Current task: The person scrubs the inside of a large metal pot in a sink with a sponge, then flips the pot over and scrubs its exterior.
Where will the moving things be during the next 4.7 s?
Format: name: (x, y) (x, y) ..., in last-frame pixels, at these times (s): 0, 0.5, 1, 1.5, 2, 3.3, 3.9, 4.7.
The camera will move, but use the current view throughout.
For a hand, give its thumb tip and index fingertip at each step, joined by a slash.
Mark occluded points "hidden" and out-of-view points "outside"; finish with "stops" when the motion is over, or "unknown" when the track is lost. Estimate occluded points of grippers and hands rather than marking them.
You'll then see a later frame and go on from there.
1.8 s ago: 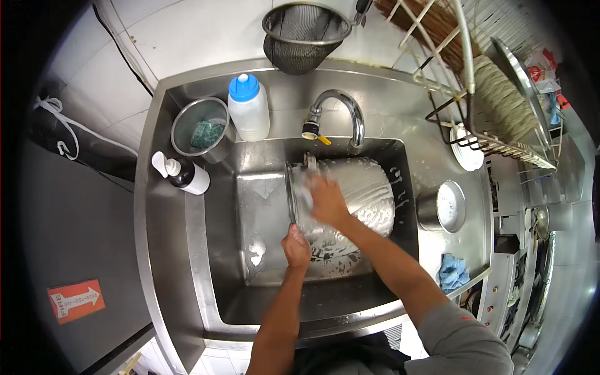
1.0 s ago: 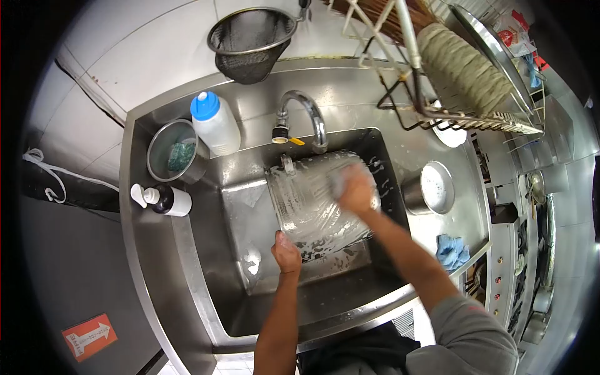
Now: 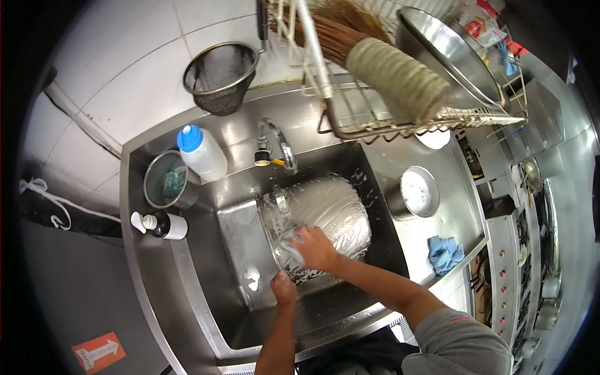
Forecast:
large metal pot: (316, 227) (316, 226) (317, 235) (313, 237) (312, 235) (322, 240) stops
soapy blue-grey sponge: (292, 243) (366, 252) (407, 188) (345, 248) (279, 242) (313, 241) (353, 208) (348, 200)
left hand: (285, 272)/(284, 274) (318, 219)/(311, 201) (283, 230)/(271, 216) (269, 239)/(272, 241) (269, 245)/(270, 241) (275, 245)/(276, 247) (276, 251)/(275, 246) (274, 249)/(277, 251)
right hand: (295, 249)/(290, 235) (365, 259)/(364, 244) (407, 197)/(406, 185) (343, 251)/(338, 231) (282, 244)/(271, 235) (315, 248)/(309, 234) (352, 224)/(354, 207) (347, 210)/(346, 192)

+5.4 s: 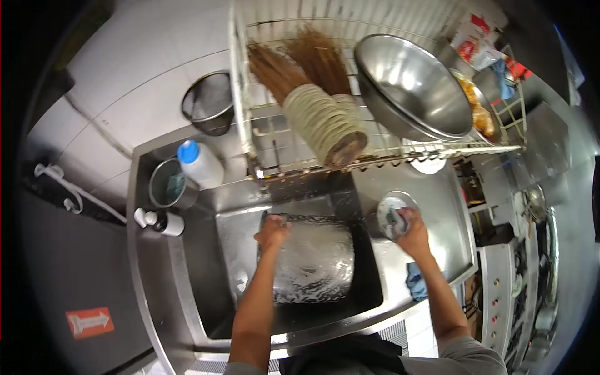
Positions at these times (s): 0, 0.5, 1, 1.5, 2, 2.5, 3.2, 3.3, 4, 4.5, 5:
large metal pot: (307, 259) (293, 263) (283, 271) (284, 265) (278, 260) (285, 274) (281, 255) (283, 253) (280, 255) (286, 255) (289, 251)
soapy blue-grey sponge: (397, 220) (390, 220) (274, 240) (250, 247) (248, 241) (255, 241) (248, 241) (247, 260) (253, 226) (252, 255) (256, 206)
left hand: (287, 225)/(279, 220) (261, 260)/(262, 250) (251, 263)/(250, 266) (241, 262)/(245, 262) (244, 264)/(248, 265) (255, 264)/(257, 268) (251, 265)/(251, 261) (250, 266)/(251, 263) (246, 270)/(248, 270) (245, 272)/(248, 273) (249, 274)/(251, 275)
right hand: (398, 227)/(399, 212) (389, 226)/(394, 210) (271, 252)/(274, 242) (255, 253)/(255, 245) (249, 244)/(248, 228) (264, 252)/(248, 249) (257, 248)/(250, 246) (265, 264)/(255, 265) (258, 235)/(252, 229) (254, 255)/(243, 247) (253, 216)/(254, 209)

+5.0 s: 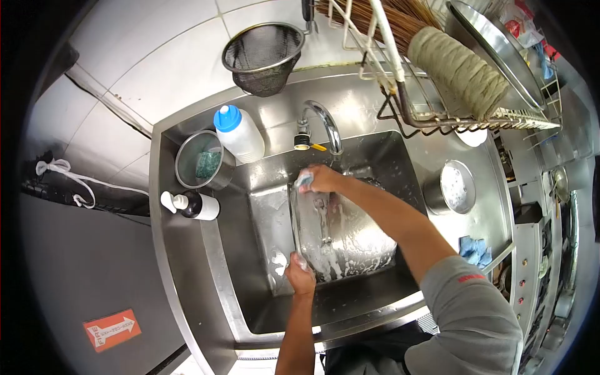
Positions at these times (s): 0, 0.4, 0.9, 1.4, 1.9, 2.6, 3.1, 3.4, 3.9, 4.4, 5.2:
large metal pot: (344, 228) (345, 227) (345, 232) (345, 233) (343, 230) (352, 231) (344, 225) (342, 224) (336, 226) (334, 225) (335, 218)
soapy blue-grey sponge: (304, 180) (319, 189) (322, 198) (320, 188) (341, 228) (377, 228) (453, 184) (454, 184) (319, 225) (308, 212) (365, 187)
left hand: (299, 257)/(301, 258) (300, 251)/(303, 253) (297, 256)/(301, 261) (299, 255)/(302, 262) (300, 255)/(302, 261) (334, 214)/(323, 204) (317, 221)/(309, 206) (315, 222)/(306, 206) (279, 225)/(305, 204) (272, 217)/(299, 201) (313, 210)/(296, 195)
right hand: (301, 191)/(300, 183) (312, 202)/(312, 194) (321, 206)/(319, 194) (319, 202)/(315, 192) (343, 236)/(336, 229) (373, 235)/(372, 224) (449, 188)/(456, 177) (451, 191)/(455, 178) (323, 233)/(317, 222) (309, 212)/(301, 201) (359, 194)/(362, 180)

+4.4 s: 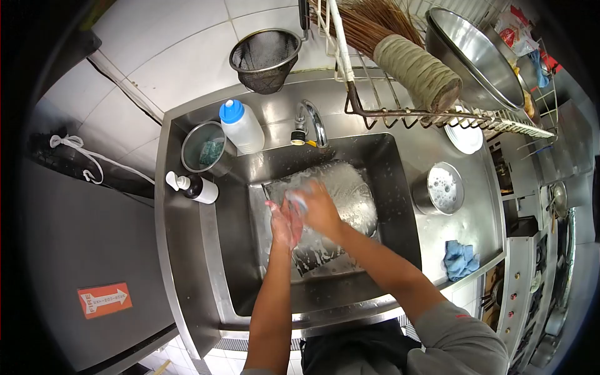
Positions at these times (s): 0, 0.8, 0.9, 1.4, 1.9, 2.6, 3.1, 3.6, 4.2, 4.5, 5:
large metal pot: (322, 217) (324, 211) (328, 209) (325, 213) (327, 216) (327, 216) (337, 217) (330, 226) (320, 226) (319, 221) (322, 220)
soapy blue-grey sponge: (297, 201) (354, 183) (323, 210) (353, 219) (327, 240) (320, 214) (391, 192) (437, 180) (331, 184) (334, 186) (339, 220)
left hand: (264, 203)/(292, 192) (304, 201)/(289, 186) (301, 200)/(289, 182) (305, 218)/(299, 198) (306, 224)/(299, 205) (309, 230)/(302, 210) (314, 220)/(309, 215) (302, 225)/(301, 214) (279, 221)/(278, 223) (279, 216)/(277, 218) (277, 212)/(275, 217)
right hand: (299, 201)/(292, 190) (347, 189)/(351, 176) (321, 227)/(318, 213) (350, 218)/(353, 211) (334, 233)/(337, 223) (319, 221)/(321, 213) (384, 207)/(387, 195) (433, 188)/(438, 180) (327, 202)/(326, 195) (331, 195)/(331, 190) (337, 224)/(341, 217)

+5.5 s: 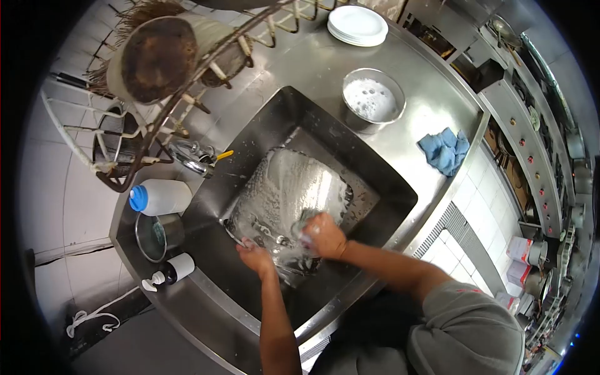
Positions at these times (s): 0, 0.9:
soapy blue-grey sponge: (305, 231) (303, 171)
right hand: (308, 237)/(303, 222) (301, 171)/(307, 161)

